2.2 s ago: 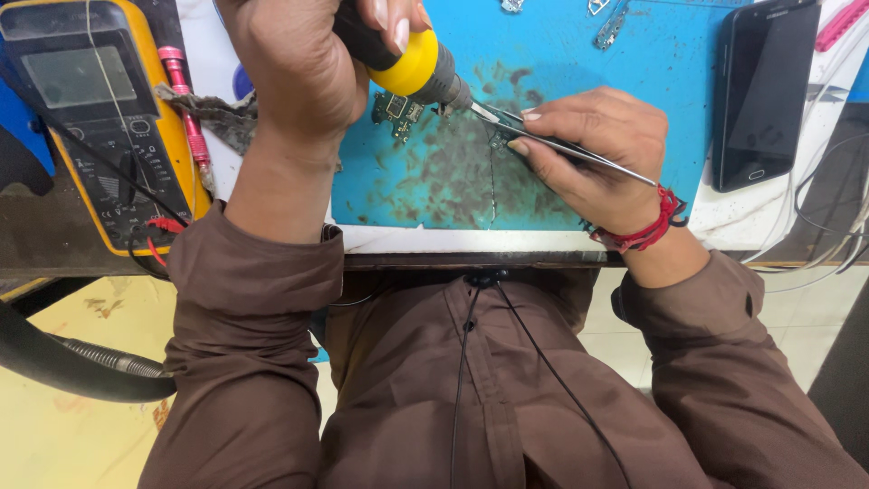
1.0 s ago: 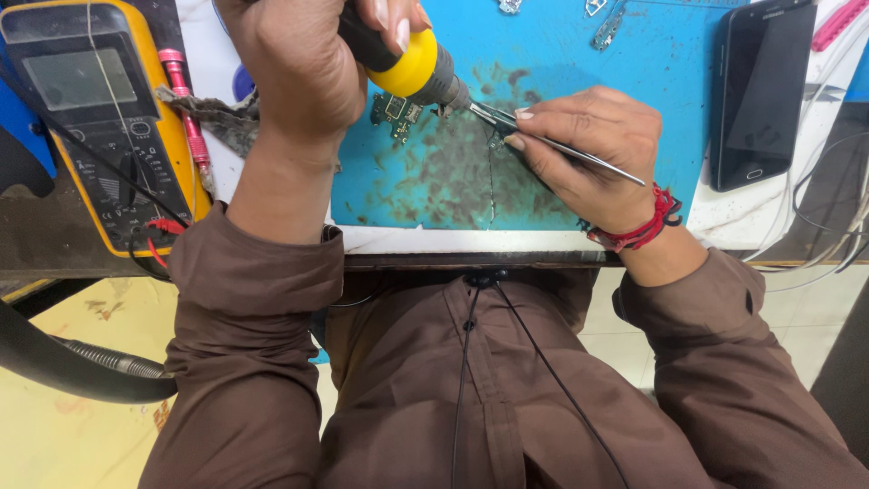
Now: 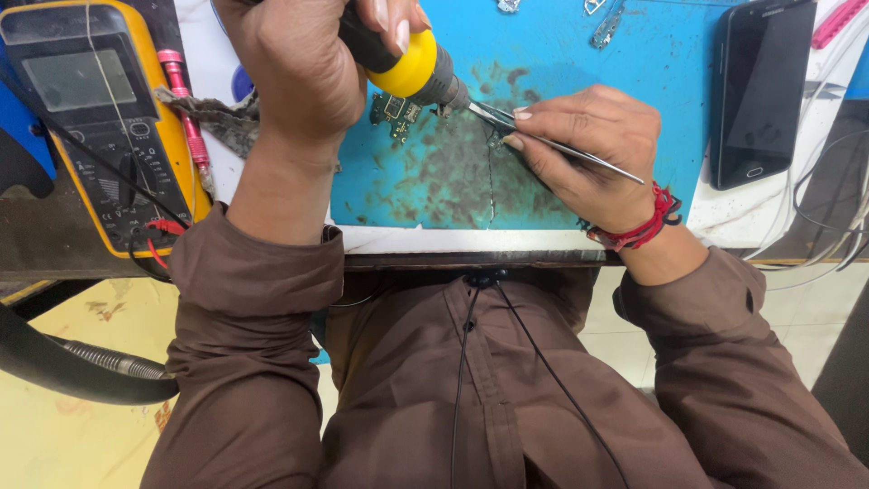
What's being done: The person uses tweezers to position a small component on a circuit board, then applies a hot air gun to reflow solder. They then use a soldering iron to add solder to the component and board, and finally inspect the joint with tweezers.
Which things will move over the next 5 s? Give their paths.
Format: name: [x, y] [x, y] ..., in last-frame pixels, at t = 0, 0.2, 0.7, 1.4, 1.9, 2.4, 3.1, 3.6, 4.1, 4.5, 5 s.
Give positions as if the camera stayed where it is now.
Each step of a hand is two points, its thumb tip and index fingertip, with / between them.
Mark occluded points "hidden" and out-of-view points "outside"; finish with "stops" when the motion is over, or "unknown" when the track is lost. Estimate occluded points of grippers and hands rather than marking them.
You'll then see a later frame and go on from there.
left hand: outside/[383, 24] outside/[387, 24] outside/[385, 25] outside/[387, 26] outside/[385, 23] outside/[385, 23] outside/[385, 23] outside/[387, 25] outside/[387, 26] outside/[390, 24] outside/[364, 19]

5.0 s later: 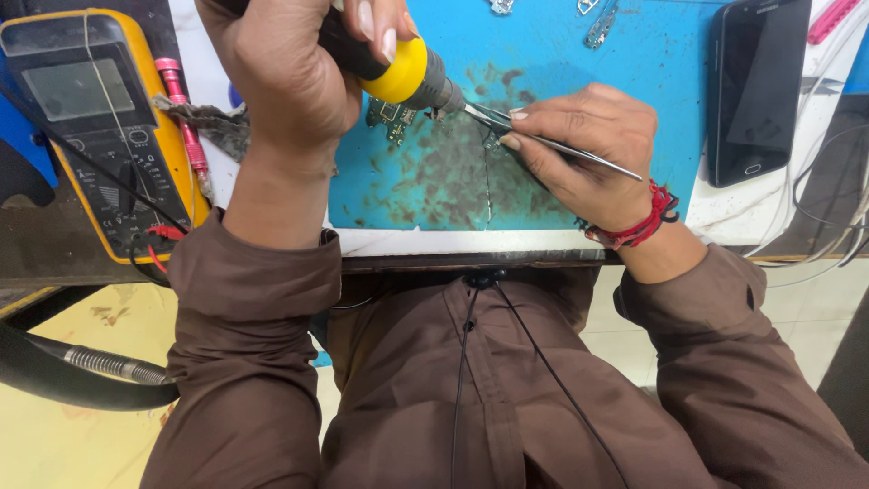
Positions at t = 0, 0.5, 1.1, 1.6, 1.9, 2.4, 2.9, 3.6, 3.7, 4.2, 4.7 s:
yellow and black hot air gun: [379, 61] [380, 64] [380, 63] [380, 64] [380, 63] [382, 65] [382, 66] [382, 66] [382, 66] [385, 68] [398, 75]
metal tweezers: [558, 144] [558, 144] [560, 143] [557, 143] [557, 143] [558, 143] [558, 144] [559, 144] [559, 144] [582, 138] [580, 152]
left hand: outside/[353, 23] outside/[358, 18] outside/[354, 18] outside/[354, 19] outside/[355, 18] outside/[360, 20] outside/[359, 20] outside/[360, 21] outside/[359, 21] outside/[361, 29] outside/[386, 33]
right hand: [507, 139]/[518, 122] [508, 138]/[517, 121] [505, 138]/[521, 117] [505, 138]/[519, 118] [506, 137]/[517, 120] [507, 138]/[518, 120] [506, 138]/[517, 121] [507, 137]/[518, 122] [508, 137]/[519, 123] [528, 130]/[547, 116] [532, 141]/[547, 129]

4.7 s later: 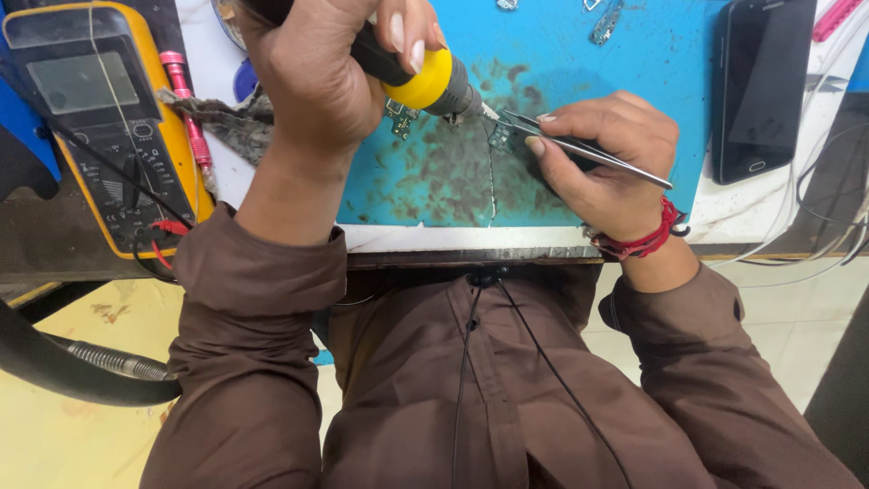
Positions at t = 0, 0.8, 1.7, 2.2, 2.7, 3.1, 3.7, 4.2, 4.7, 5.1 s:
yellow and black hot air gun: [403, 72] [390, 66] [395, 73] [413, 78] [413, 78] [412, 78] [411, 77] [385, 56] stops
metal tweezers: [584, 151] [593, 139] [596, 141] [589, 147] [586, 149] [590, 149] [599, 148] [602, 147] [603, 147] [618, 137]
small white connector strip: [490, 113] [495, 88] [489, 99] [497, 98] stops
left hand: outside/[392, 30] outside/[358, 19] outside/[380, 31] outside/[413, 21] outside/[413, 22] outside/[409, 27] outside/[404, 32] outside/[353, 16] outside/[352, 18] outside/[313, 21]
right hand: [536, 139]/[552, 128] [546, 121]/[558, 113] [548, 122]/[562, 123] [539, 133]/[552, 130] [538, 136]/[549, 133] [541, 135]/[553, 132] [549, 131]/[563, 129] [550, 127]/[567, 125] [552, 128]/[569, 126] [567, 115]/[583, 115]

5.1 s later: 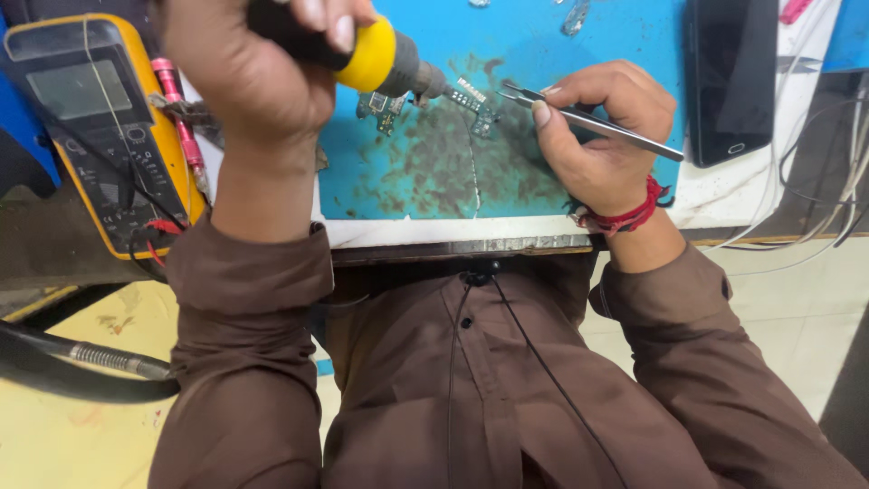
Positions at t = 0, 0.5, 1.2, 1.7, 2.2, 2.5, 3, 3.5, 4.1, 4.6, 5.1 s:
yellow and black hot air gun: [348, 48] outside outside outside outside [13, 235] stops
metal tweezers: [592, 122] [592, 130] [585, 126] [581, 130] [584, 136] [577, 115] [579, 123] [566, 128] [592, 121] [600, 119] [564, 172]
phone circuit board: [386, 106] [386, 106] [386, 106] [386, 106] [386, 106] [386, 106] [418, 78] [436, 61] [426, 63] stops
small white connector strip: [471, 90] [471, 90] [471, 90] [471, 90] [471, 90] [471, 90] [471, 90] [474, 83] [501, 63] stops
round tin of flux paste: [225, 31] [225, 31] [225, 31] [225, 31] [225, 31] [225, 31] [225, 31] [225, 31] [225, 31] [244, 28] [439, 142]
left hand: outside/[284, 19] outside/[62, 282] outside/[18, 216] outside/[69, 225] [47, 253]/outside [276, 224]/[229, 216] [400, 99]/[376, 44] [402, 88]/[399, 32] [283, 50]/[178, 7] [306, 47]/outside [474, 171]/[409, 106]
right hand: [542, 103]/[557, 102] [542, 105]/[557, 102] [534, 105]/[550, 105] [530, 109]/[546, 114] [530, 115]/[549, 115] [533, 105]/[552, 90] [527, 108]/[544, 96] [521, 116]/[532, 110] [547, 97]/[565, 97] [550, 96]/[577, 85] [537, 167]/[550, 144]

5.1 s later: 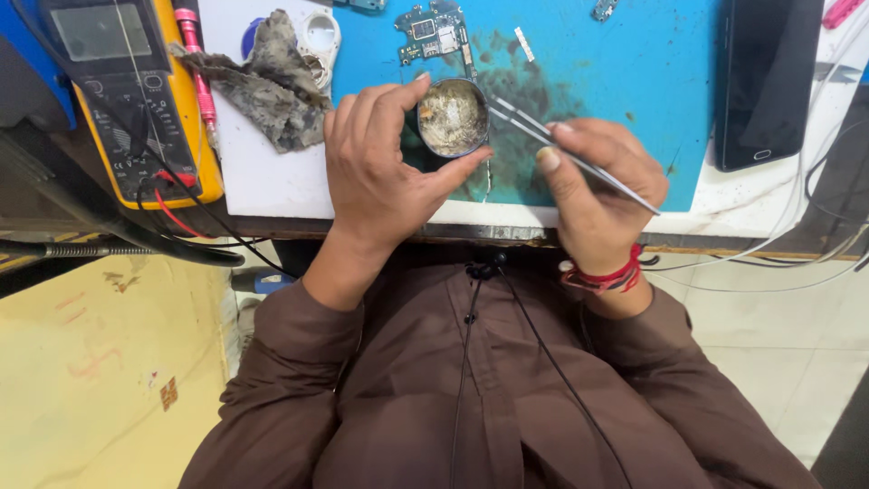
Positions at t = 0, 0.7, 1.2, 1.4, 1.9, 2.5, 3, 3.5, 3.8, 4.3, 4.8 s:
metal tweezers: [574, 158] [537, 173] [537, 171] [535, 169] [548, 165] [584, 125] [576, 149] [564, 150] [560, 146] stops
phone circuit board: [448, 41] [448, 41] [448, 41] [448, 41] [448, 41] [448, 41] [448, 41] [466, 36] stops
round tin of flux paste: [452, 118] [451, 122] [453, 123] [453, 123] [449, 120] [260, 25] [243, 26] stops
left hand: [485, 154]/[425, 81] [483, 155]/[421, 88] [486, 156]/[422, 92] [487, 158]/[424, 92] [484, 152]/[417, 85] [307, 59]/outside [478, 156]/[444, 125] [468, 153]/[445, 124] [466, 154]/[445, 128] [473, 150]/[444, 122] [459, 151]/[442, 125]
right hand: [547, 151]/[562, 128] [507, 157]/[516, 147] [504, 156]/[515, 141] [502, 155]/[512, 140] [516, 154]/[531, 139] [561, 129]/[559, 103] [545, 140]/[548, 129] [535, 142]/[538, 129] stops

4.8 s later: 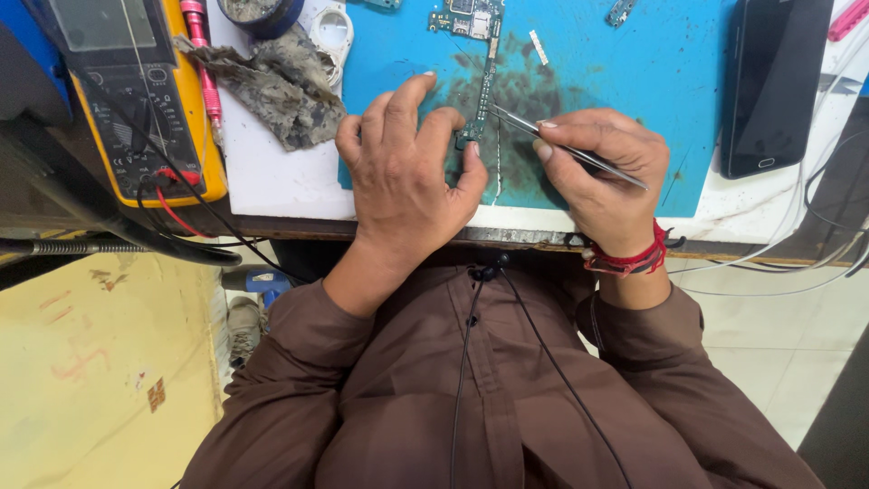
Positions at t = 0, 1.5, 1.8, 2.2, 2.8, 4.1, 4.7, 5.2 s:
metal tweezers: [570, 148] [569, 134] [572, 136] [570, 151] [566, 155] [438, 242] [126, 427] [229, 275]
phone circuit board: [481, 27] [491, 31] [491, 31] [490, 31] [490, 31] [473, 49] stops
right hand: [544, 149]/[546, 132] [543, 139]/[554, 110] [546, 136]/[555, 111] [542, 147]/[545, 132] [537, 153]/[541, 135] [455, 210]/[456, 153] outside outside

